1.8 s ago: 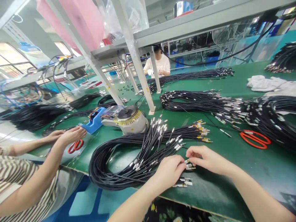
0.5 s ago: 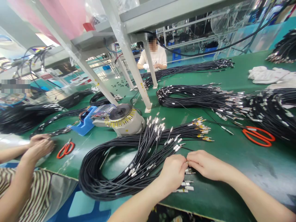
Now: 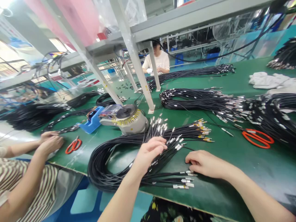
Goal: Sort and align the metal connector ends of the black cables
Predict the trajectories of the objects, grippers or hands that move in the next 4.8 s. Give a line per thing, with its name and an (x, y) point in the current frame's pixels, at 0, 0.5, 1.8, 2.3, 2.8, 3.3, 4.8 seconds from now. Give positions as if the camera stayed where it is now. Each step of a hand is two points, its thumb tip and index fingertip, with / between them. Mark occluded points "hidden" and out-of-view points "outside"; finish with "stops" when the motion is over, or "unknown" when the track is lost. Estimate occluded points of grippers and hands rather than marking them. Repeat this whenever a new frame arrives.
left hand: (164, 147)/(168, 150) (151, 148)/(153, 140) (185, 161)/(183, 169) (156, 150)/(162, 152) (126, 141)/(131, 134) (188, 162)/(188, 168) (152, 134)/(150, 124)
right hand: (192, 165)/(193, 169) (196, 171)/(196, 175) (189, 160)/(194, 170) (192, 172)/(190, 171) (194, 164)/(196, 171) (193, 159)/(195, 166) (188, 192)/(189, 197)

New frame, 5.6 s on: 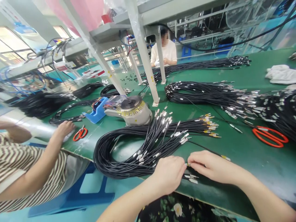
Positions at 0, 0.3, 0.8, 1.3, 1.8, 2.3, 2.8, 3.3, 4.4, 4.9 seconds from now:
bundle of black cables with metal connectors: (146, 148) (146, 148) (146, 148) (146, 148) (146, 148) (146, 148) (153, 147) (150, 138) (145, 138) hidden
left hand: (185, 166)/(182, 171) (185, 164)/(182, 171) (185, 162)/(183, 171) (186, 162)/(184, 171) (99, 122)/(109, 120) (150, 120)/(150, 112) (158, 166)/(149, 138) (154, 150)/(155, 129) (131, 155)/(139, 123) unknown
right hand: (190, 163)/(194, 173) (189, 163)/(195, 174) (188, 162)/(194, 172) (188, 162)/(193, 172) (188, 185)/(184, 177) (181, 152)/(179, 156) (179, 151)/(176, 153) (197, 145)/(189, 121) (201, 136)/(193, 129) unknown

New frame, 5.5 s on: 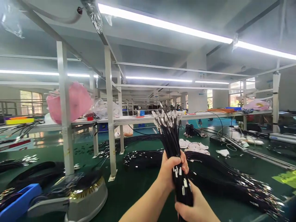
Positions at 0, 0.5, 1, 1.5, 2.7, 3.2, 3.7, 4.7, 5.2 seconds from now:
bundle of black cables with metal connectors: (181, 179) (187, 166) (158, 166) (133, 162) (133, 168) (130, 168) (129, 170) (140, 167) (151, 165)
left hand: (182, 160)/(183, 160) (190, 158)/(196, 151) (162, 155)/(167, 154) (145, 159)/(145, 153) (146, 163)/(145, 156) (146, 161)/(145, 157) (144, 159)/(144, 160) (158, 163)/(157, 161) (163, 156)/(164, 155)

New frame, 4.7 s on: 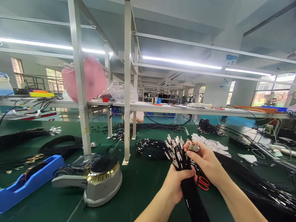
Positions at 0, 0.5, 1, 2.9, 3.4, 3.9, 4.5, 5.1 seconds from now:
bundle of black cables with metal connectors: (190, 188) (198, 188) (219, 200) outside outside hidden hidden outside
left hand: (196, 172)/(192, 167) (201, 163)/(199, 160) (219, 174)/(213, 167) outside outside unknown
right hand: (188, 149)/(187, 148) (203, 161)/(198, 165) (240, 174)/(232, 175) outside outside unknown

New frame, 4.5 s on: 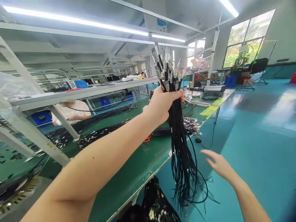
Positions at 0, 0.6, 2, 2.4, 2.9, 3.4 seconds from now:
bundle of black cables with metal connectors: (179, 136) (182, 144) (175, 140) (177, 138) (173, 143) (158, 143)
left hand: (186, 92)/(181, 92) (188, 108)/(184, 98) (188, 102)/(183, 103) (181, 96)/(177, 100) (176, 102)/(172, 106) (163, 102)/(160, 106)
right hand: (203, 156)/(201, 149) (176, 133)/(177, 129) (189, 149)/(190, 148) (204, 144)/(201, 142) (184, 149)/(181, 147) (178, 140)/(176, 128)

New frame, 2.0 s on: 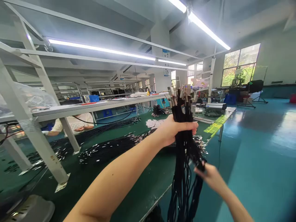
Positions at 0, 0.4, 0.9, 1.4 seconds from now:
bundle of black cables with metal connectors: (184, 160) (185, 158) (181, 164) (170, 164)
left hand: (199, 126)/(194, 126) (191, 119)/(186, 122) (186, 123)/(182, 127) (174, 123)/(171, 126)
right hand: (197, 171)/(198, 170) (213, 166)/(209, 163) (192, 171)/(189, 168) (186, 160)/(183, 147)

